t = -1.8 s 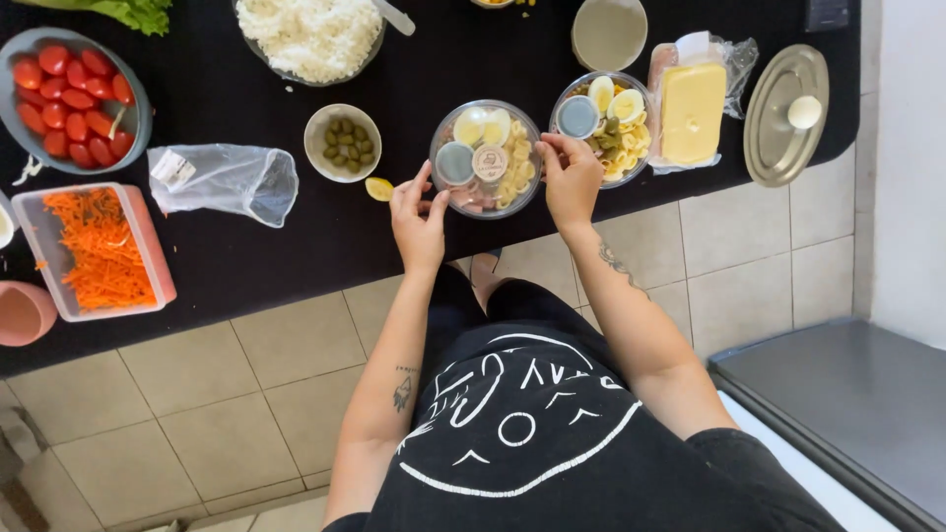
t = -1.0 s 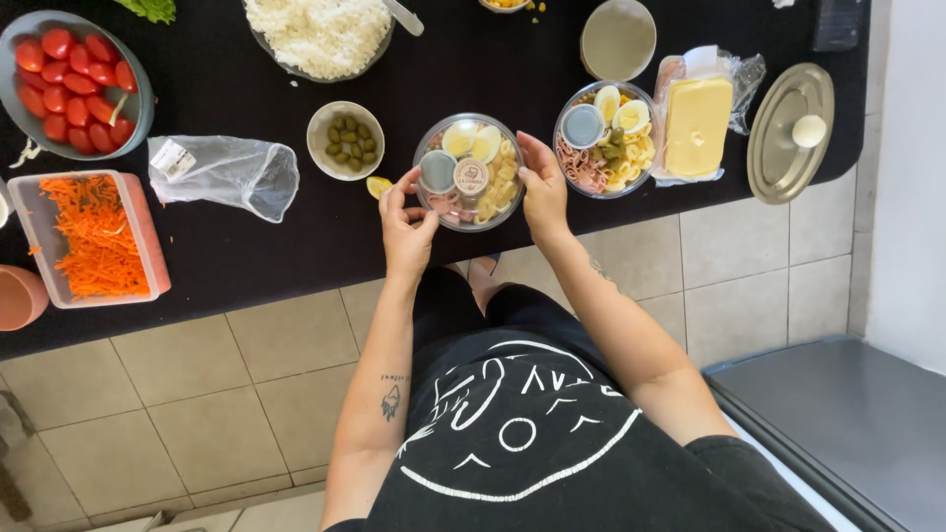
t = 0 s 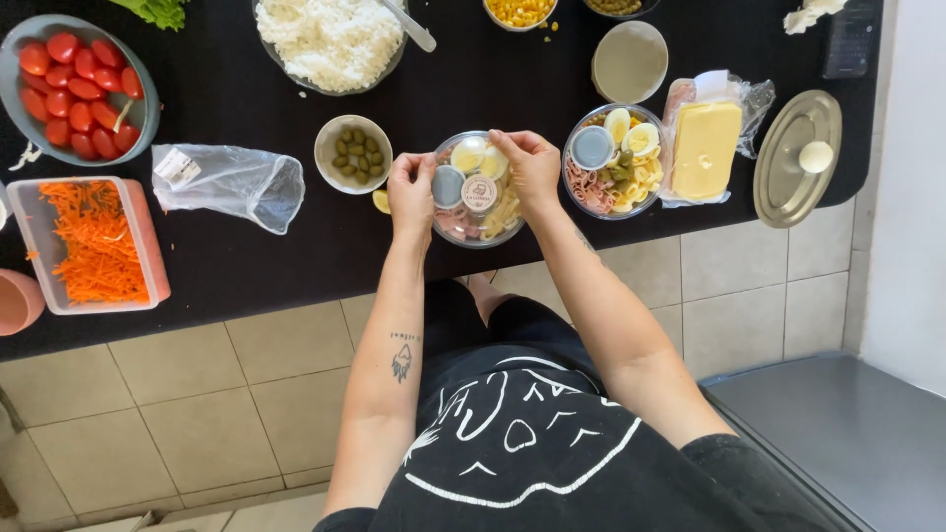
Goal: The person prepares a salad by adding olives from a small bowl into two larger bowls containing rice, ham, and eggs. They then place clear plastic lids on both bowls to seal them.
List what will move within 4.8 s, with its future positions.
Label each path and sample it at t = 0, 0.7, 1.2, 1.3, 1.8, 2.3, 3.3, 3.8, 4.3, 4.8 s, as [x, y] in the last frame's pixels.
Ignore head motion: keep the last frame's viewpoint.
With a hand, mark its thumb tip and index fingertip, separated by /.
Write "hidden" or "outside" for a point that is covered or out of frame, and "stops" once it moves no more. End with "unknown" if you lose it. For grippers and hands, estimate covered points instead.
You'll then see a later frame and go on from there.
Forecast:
lidded clear bowl of salad: [476, 189] [479, 190] [475, 186] [476, 186] [464, 142] [448, 118] stops
clear bowl of ham and egg salad: [616, 161] [616, 161] [616, 161] [616, 161] [616, 161] [614, 160] [563, 185] stops
clear plastic lid with round sticker: hidden hidden hidden hidden hidden outside outside outside outside [404, 350]
left hand: [431, 151]/[433, 157] [446, 138]/[446, 142] [445, 226]/[433, 223] [447, 227]/[432, 223] [461, 201]/[427, 190] [562, 210]/[549, 165] [378, 311]/[387, 303] [259, 277]/[274, 268] [312, 313]/[320, 298] [366, 414]/[364, 371]
right hand: [488, 129]/[495, 134] [501, 132]/[502, 133] [524, 211]/[528, 210] [524, 211]/[529, 210] [499, 195]/[510, 189] [676, 158]/[677, 147] outside outside outside [433, 337]/[429, 349]

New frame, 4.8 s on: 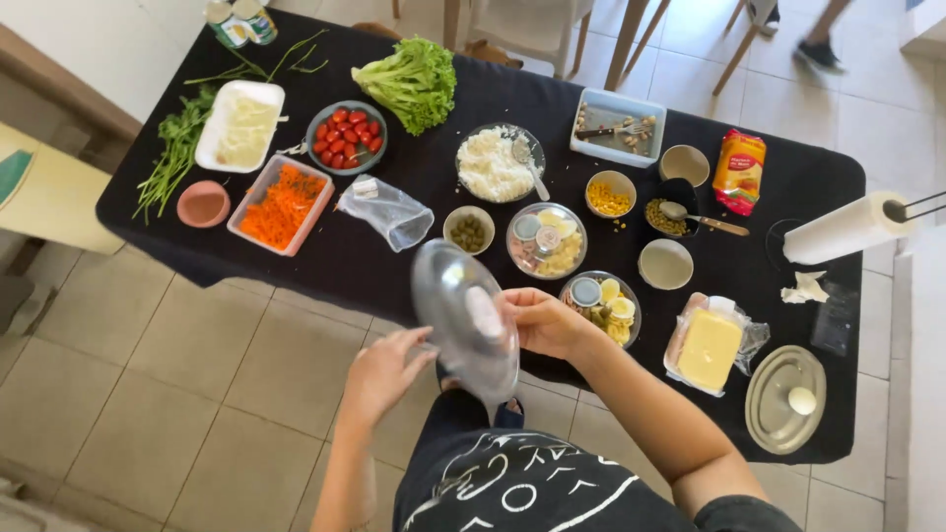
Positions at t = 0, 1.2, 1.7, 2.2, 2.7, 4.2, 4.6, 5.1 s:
clear plastic lid with round sticker: [467, 321] [339, 239] [338, 244] [395, 228] [598, 266] [778, 283] [715, 302] [708, 292]
left hand: [423, 343]/[433, 323] [230, 361]/[208, 339] [244, 360]/[221, 337] [301, 309]/[287, 287] [493, 299]/[490, 274] [709, 295]/[707, 238] [681, 267]/[753, 267] [589, 249]/[587, 269]
right hand: [497, 311]/[489, 320] [453, 297]/[433, 268] [444, 296]/[447, 244] [481, 284]/[496, 239] [659, 341]/[691, 311] [857, 334]/[880, 307] [800, 331]/[811, 301] [805, 324]/[816, 296]

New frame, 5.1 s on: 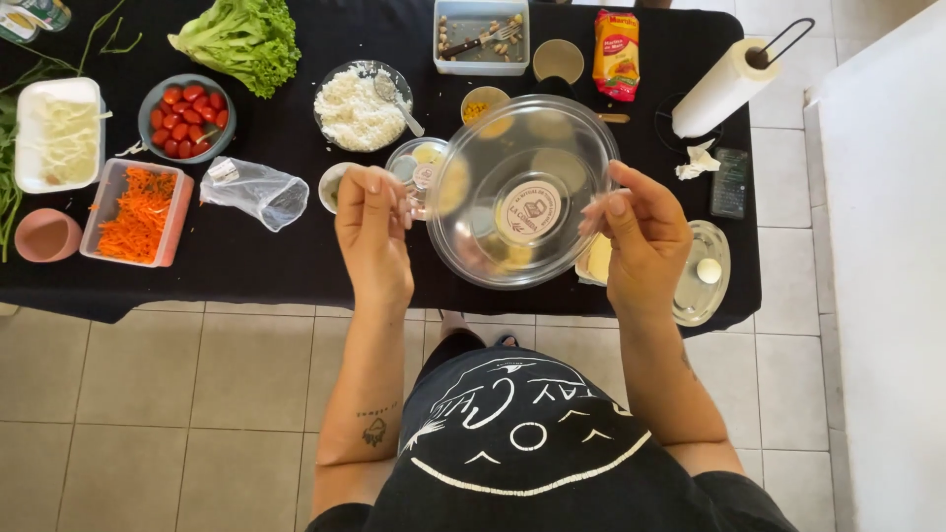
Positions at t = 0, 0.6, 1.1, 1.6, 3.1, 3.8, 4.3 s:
clear plastic lid with round sticker: [525, 192] [413, 173] [429, 210] [491, 150] [505, 166] [447, 193] [500, 227]
crumpled white paper towel: [696, 161] [696, 161] [703, 160] [611, 171] [515, 229] [690, 119] [681, 121]
left hand: [370, 178]/[381, 200] [371, 195]/[378, 183] [376, 190]/[386, 194] [435, 131]/[448, 156] [419, 178]/[445, 147] [371, 193]/[398, 179] [461, 244]/[454, 232]
right hand: [615, 200]/[618, 169] [562, 260]/[572, 253] [706, 195]/[700, 162] [623, 182]/[631, 166] [536, 259]/[528, 253] [660, 163]/[679, 136] [549, 233]/[547, 233]

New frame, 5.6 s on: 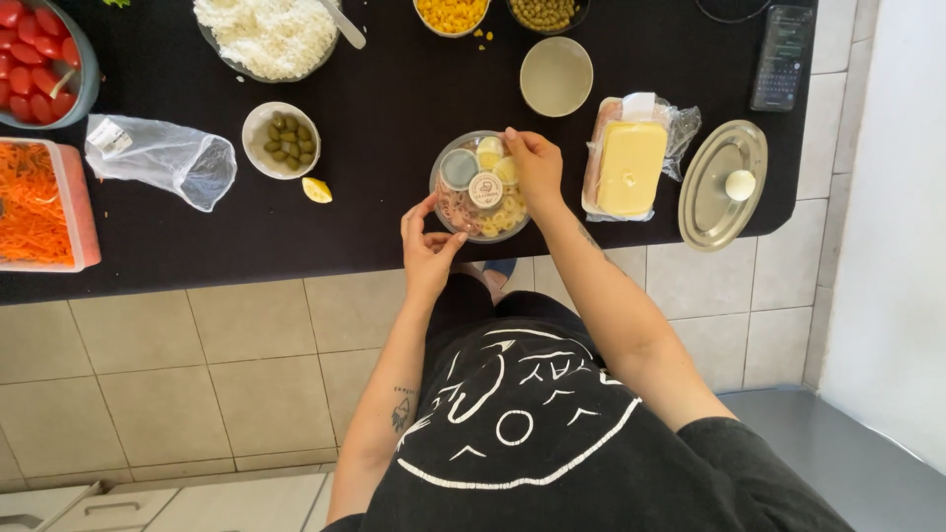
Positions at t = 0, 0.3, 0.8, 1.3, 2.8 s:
left hand: [462, 231]/[434, 197] [434, 158]/[431, 159] [450, 145]/[455, 141] [452, 139]/[453, 139] [429, 202]/[417, 174]
right hand: [506, 130]/[500, 137] [507, 132]/[505, 136] [497, 132]/[503, 136] [501, 131]/[506, 134] [526, 170]/[526, 150]

